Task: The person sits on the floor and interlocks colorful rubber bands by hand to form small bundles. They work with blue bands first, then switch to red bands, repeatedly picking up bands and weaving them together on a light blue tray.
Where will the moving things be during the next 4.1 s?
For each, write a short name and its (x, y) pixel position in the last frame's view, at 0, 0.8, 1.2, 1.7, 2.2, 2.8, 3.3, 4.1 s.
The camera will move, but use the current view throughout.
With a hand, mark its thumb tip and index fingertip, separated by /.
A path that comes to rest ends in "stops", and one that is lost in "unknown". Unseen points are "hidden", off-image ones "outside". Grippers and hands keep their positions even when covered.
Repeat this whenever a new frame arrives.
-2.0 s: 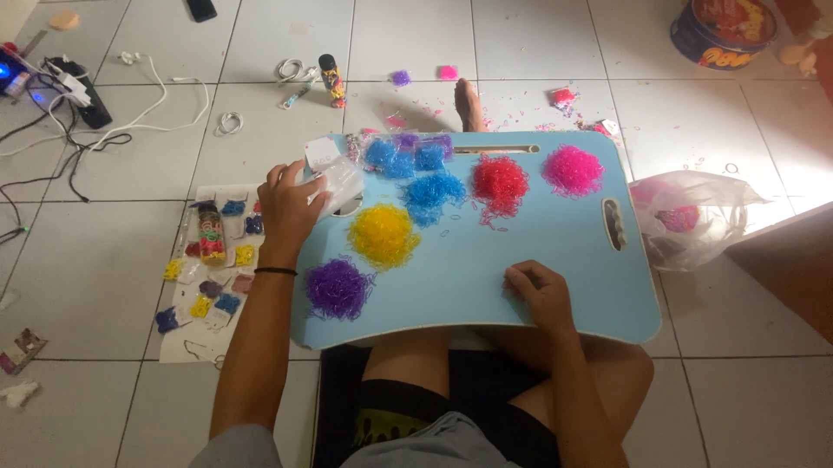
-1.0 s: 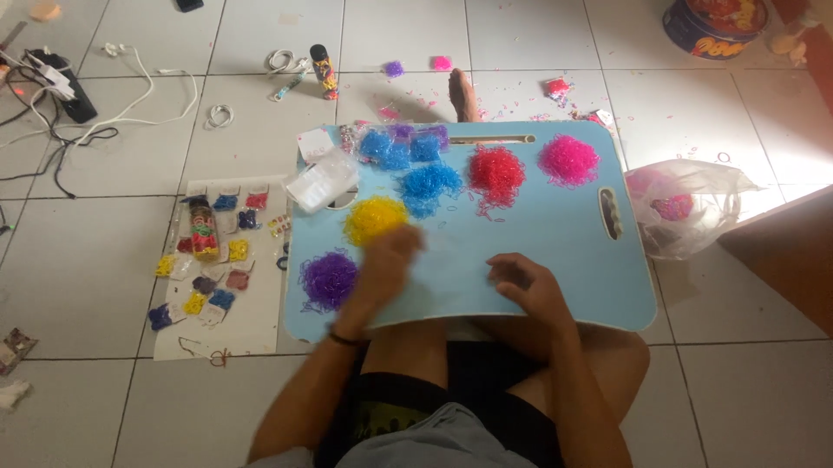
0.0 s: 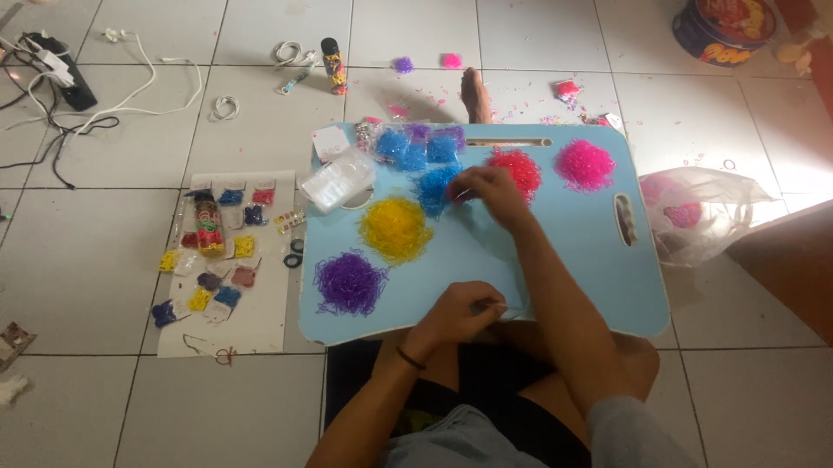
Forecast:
small clear plastic bag: (512, 308) (507, 302) (508, 299) (509, 301) (492, 283) (487, 283) (498, 277) (487, 346)
left hand: (500, 306)/(503, 303) (496, 300)/(499, 301) (495, 300)/(501, 300) (497, 299)/(501, 296) (489, 283)/(487, 285) (488, 280)/(483, 259) (493, 261)/(498, 259) (473, 327)/(468, 335)
right hand: (461, 176)/(452, 184) (479, 171)/(473, 167) (486, 183)/(475, 181) (482, 208)/(469, 206) (511, 284)/(510, 285) (498, 277)/(496, 277) (515, 272)/(517, 255) (476, 324)/(479, 324)

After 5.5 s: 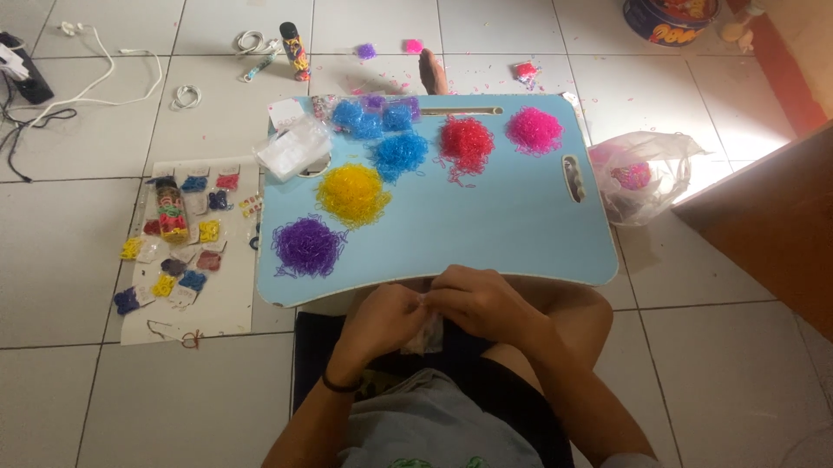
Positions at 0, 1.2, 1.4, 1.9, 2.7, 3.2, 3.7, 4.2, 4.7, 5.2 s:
small clear plastic bag: (424, 333) hidden hidden hidden (472, 163) stops
pinch of red rubber bands: hidden hidden hidden hidden hidden hidden (480, 134) (485, 139) (477, 144) (474, 154)
left hand: (424, 303)/(410, 335) (457, 334)/(462, 302) (447, 328)/(450, 301) (469, 305)/(471, 280) (492, 164)/(483, 160) (489, 156)/(480, 151) (491, 159)/(484, 155) (492, 163)/(480, 143) stops
right hand: (428, 302)/(424, 303) (435, 356)/(443, 343) (441, 359)/(429, 335) (474, 302)/(464, 299) (475, 139)/(483, 125) (472, 130)/(480, 116) (479, 134)/(478, 127) (490, 140)/(487, 141) (481, 145)/(476, 148) (481, 151)/(478, 151)

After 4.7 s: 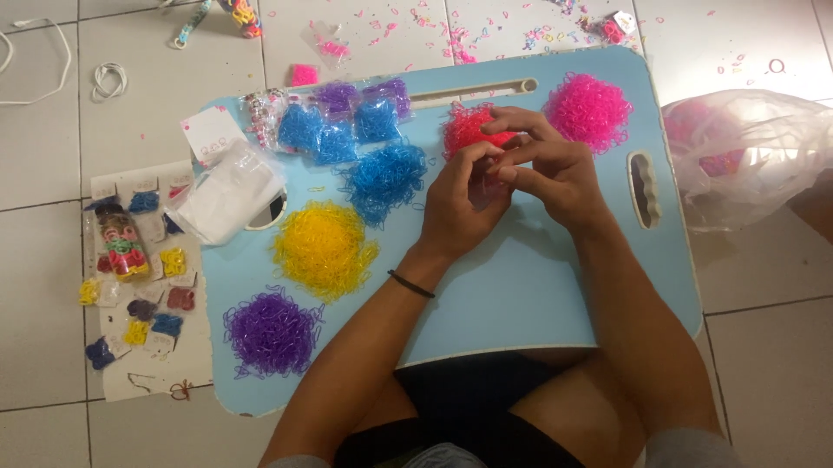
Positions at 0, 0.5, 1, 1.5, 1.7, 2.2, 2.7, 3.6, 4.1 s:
small clear plastic bag: (488, 183) (485, 182) (484, 182) (482, 180) (485, 183) (487, 185) (515, 207) (491, 193) (502, 193)
pinch of red rubber bands: (493, 169) (489, 179) (481, 189) (479, 187) (482, 190) (483, 193) hidden hidden hidden
left hand: (516, 185)/(499, 148) (513, 184)/(497, 148) (513, 179)/(494, 145) (508, 177)/(491, 142) (511, 181)/(495, 144) (520, 191)/(504, 148) (521, 222)/(534, 189) (498, 210)/(525, 176) (517, 216)/(534, 183)
right hand: (499, 171)/(491, 172) (498, 174)/(495, 172) (530, 130)/(521, 127) (514, 139)/(508, 133) (509, 168)/(500, 171) (480, 203)/(476, 201) (573, 153)/(524, 151) (501, 138)/(500, 132) (518, 154)/(513, 160)

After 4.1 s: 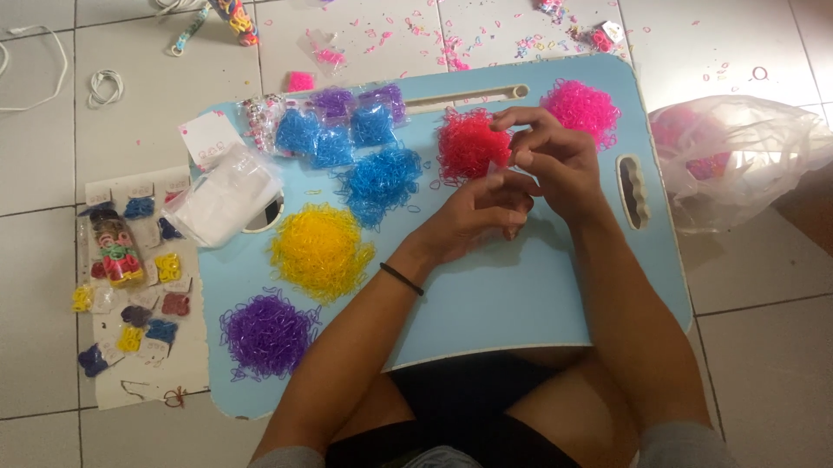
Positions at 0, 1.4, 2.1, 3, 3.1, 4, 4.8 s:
right hand: (518, 157)/(512, 163) (500, 144)/(500, 141) (509, 142)/(513, 132) (539, 137)/(522, 146) (526, 135)/(519, 139) (507, 145)/(507, 138) (511, 140)/(509, 135)

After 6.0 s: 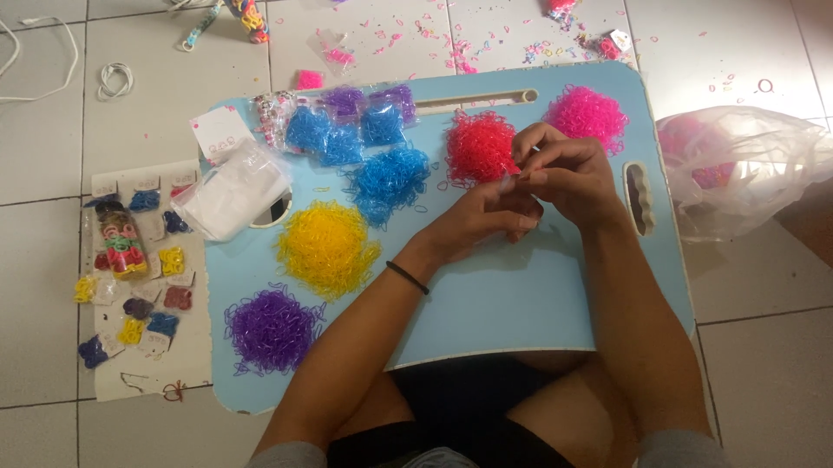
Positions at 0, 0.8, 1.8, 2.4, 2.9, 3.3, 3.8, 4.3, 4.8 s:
small clear plastic bag: (515, 200) (515, 218) (524, 214) (525, 215) (525, 219) (525, 218) (521, 214) (523, 217) (523, 221)
left hand: (527, 223)/(543, 195) (523, 204)/(543, 189) (541, 236)/(544, 215) (544, 238)/(551, 212) (542, 242)/(552, 219) (540, 242)/(551, 221) (540, 235)/(547, 210) (542, 237)/(549, 214) (542, 242)/(555, 219)
right hand: (533, 176)/(526, 177) (522, 176)/(524, 191) (569, 158)/(535, 189) (578, 118)/(558, 98) (505, 148)/(509, 137) (515, 142)/(516, 139) (558, 141)/(552, 144) (533, 130)/(531, 131) (501, 156)/(504, 151)

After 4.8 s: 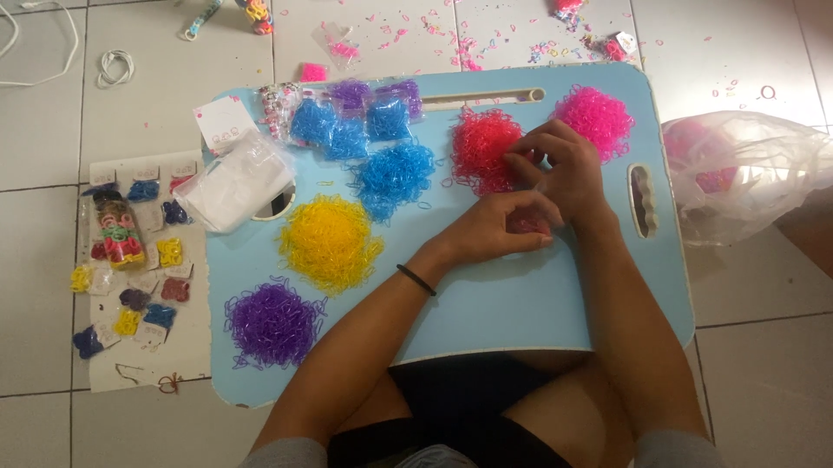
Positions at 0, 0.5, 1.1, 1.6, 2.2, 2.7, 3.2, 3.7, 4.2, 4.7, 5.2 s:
right hand: (509, 155)/(512, 150) (526, 144)/(528, 134) (570, 159)/(574, 150) (574, 165)/(572, 169) (524, 140)/(535, 151) (512, 167)/(525, 156) (531, 152)/(534, 151) (540, 162)/(539, 161) (585, 149)/(576, 154) (600, 155)/(581, 165) (535, 157)/(539, 154)

